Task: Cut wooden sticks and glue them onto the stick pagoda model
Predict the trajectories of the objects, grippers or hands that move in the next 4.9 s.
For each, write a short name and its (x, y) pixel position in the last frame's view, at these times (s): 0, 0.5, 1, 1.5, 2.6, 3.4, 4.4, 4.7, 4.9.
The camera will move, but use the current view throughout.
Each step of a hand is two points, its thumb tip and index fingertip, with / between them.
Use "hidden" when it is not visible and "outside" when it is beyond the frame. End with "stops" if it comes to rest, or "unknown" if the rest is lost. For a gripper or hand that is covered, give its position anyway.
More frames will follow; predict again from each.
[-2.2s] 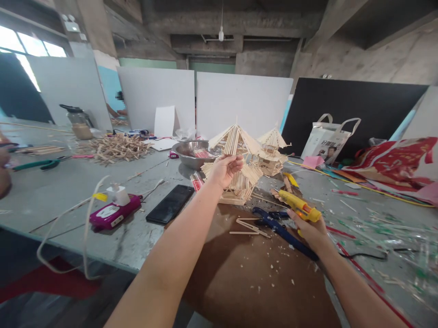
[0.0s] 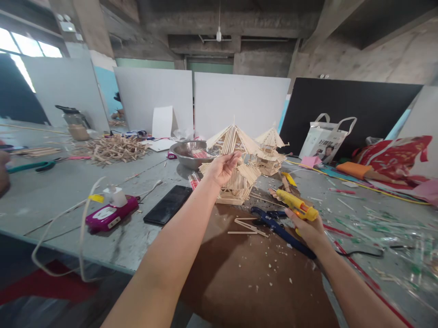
yellow hot glue gun: (296, 204) (308, 198) (312, 204) (322, 211) stops
blue cutting pliers: (279, 228) (279, 228) (279, 228) (279, 228) (279, 228) (277, 221) (294, 201) (302, 202) (301, 202)
thin wooden stick: (234, 153) (249, 177) (264, 196) (252, 200) (267, 213) (259, 202) (260, 208) (266, 214) (265, 209)
left hand: (231, 157)/(236, 151) (245, 186)/(247, 182) (261, 206)/(256, 207) (265, 211)/(260, 209) (260, 212)/(258, 215) (254, 206)/(256, 207) (262, 214)/(260, 214) (269, 219)/(265, 221) (266, 212)/(262, 218)
right hand: (286, 211)/(287, 209) (302, 203)/(308, 209) (309, 205)/(317, 206) (274, 218)/(272, 218) (279, 215)/(278, 220) (280, 228)/(281, 227) (286, 218)/(284, 214) (287, 222)/(275, 214) (285, 216)/(282, 209)

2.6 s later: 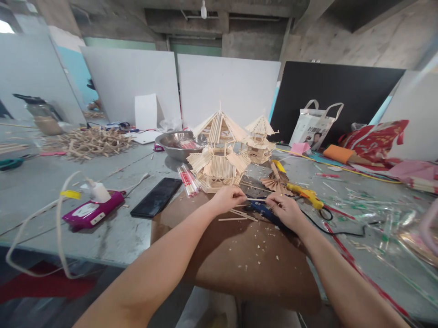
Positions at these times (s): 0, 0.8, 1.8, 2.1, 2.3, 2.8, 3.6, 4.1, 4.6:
blue cutting pliers: (264, 210) (263, 206) (276, 185) (282, 186) (283, 186) (265, 195) (264, 197) stops
thin wooden stick: (255, 200) (248, 190) (249, 196) (254, 201) (253, 196) (251, 191) (250, 192) stops
left hand: (248, 200)/(246, 202) (243, 194)/(245, 195) (250, 201)/(249, 202) (257, 205)/(254, 207) (254, 198)/(251, 205) (250, 192)/(245, 205) (252, 195)/(244, 207) (251, 193)/(243, 206) (250, 195)/(250, 200)
right hand: (267, 201)/(266, 206) (268, 213)/(269, 212) (273, 203)/(271, 199) (273, 207)/(262, 200) (271, 201)/(269, 195) (268, 210)/(265, 192) (268, 210)/(265, 197) (269, 211)/(266, 201) (266, 209)/(265, 198)

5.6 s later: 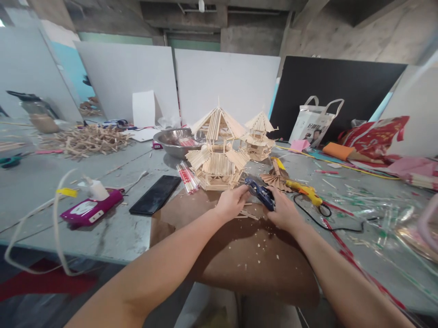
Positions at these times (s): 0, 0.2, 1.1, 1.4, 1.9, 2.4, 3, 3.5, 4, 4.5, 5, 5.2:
thin wooden stick: (247, 188) (248, 189) (251, 193) (251, 194) (251, 195) (250, 196) (246, 188) (249, 190) (249, 192) (251, 194) (249, 197) (250, 198)
left hand: (249, 194)/(251, 194) (250, 195)/(253, 193) (254, 200)/(257, 202) (259, 200)/(255, 209) (255, 201)/(255, 208) (254, 199)/(253, 208) (252, 192)/(253, 196) (256, 195)/(258, 201) (255, 196)/(257, 197) (256, 196)/(255, 206) (254, 201)/(252, 210) (254, 202)/(251, 211)

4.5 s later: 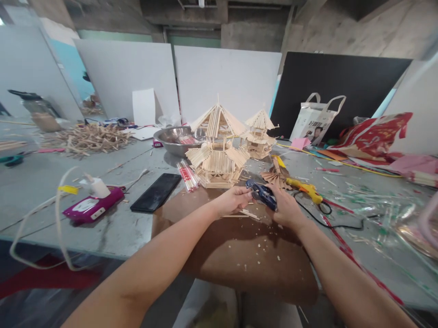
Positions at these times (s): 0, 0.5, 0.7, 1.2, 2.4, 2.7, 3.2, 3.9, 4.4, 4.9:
left hand: (255, 194)/(255, 203) (253, 199)/(251, 207) (253, 200)/(250, 209) (253, 193)/(249, 203) (251, 198)/(249, 210) (252, 194)/(249, 205) (251, 190)/(252, 193) (252, 197)/(252, 206) (253, 190)/(251, 199) (252, 189)/(250, 199)
right hand: (269, 207)/(264, 188) (269, 209)/(262, 190) (270, 210)/(262, 193) (269, 208)/(264, 198) (268, 209)/(262, 194) (267, 208)/(264, 198) (266, 204)/(265, 192) (268, 209)/(261, 194) (268, 206)/(265, 198) (272, 199)/(274, 185)

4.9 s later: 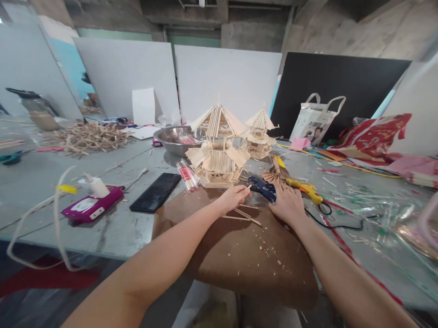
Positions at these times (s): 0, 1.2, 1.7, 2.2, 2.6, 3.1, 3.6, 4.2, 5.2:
thin wooden stick: (248, 188) hidden hidden hidden (246, 189) (256, 190) (224, 141) (220, 131) (220, 128)
left hand: (253, 189)/(250, 199) (262, 226)/(246, 211) (257, 208)/(243, 204) (253, 198)/(244, 196) (253, 190)/(254, 194) (252, 194)/(248, 201) (225, 151)/(223, 155) (221, 137)/(222, 140) (221, 133)/(220, 137)
right hand: (272, 199)/(274, 185) (280, 192)/(268, 178) (279, 191)/(271, 173) (261, 193)/(268, 181) (259, 187)/(255, 180) (268, 184)/(265, 185) (261, 192)/(259, 192) (258, 194)/(258, 196) (258, 196)/(257, 197)

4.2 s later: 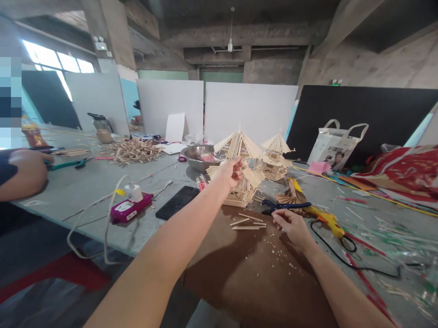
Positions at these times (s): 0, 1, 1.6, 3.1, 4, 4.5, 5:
blue cutting pliers: (279, 207) (279, 207) (279, 207) (283, 202) (289, 201) (291, 201) (284, 206)
thin wooden stick: (240, 153) (241, 150) (241, 149) (268, 201) (261, 193) (268, 198) (268, 201)
left hand: (241, 158)/(241, 161) (241, 155)/(240, 158) (241, 154)/(240, 157) (262, 209)/(261, 216) (260, 202)/(257, 211) (263, 206)/(263, 214) (259, 206)/(262, 206)
right hand: (274, 215)/(273, 217) (273, 217)/(272, 218) (272, 217)/(271, 218) (289, 211)/(289, 207) (281, 220)/(275, 212) (282, 216)/(275, 209) (286, 219)/(282, 203)

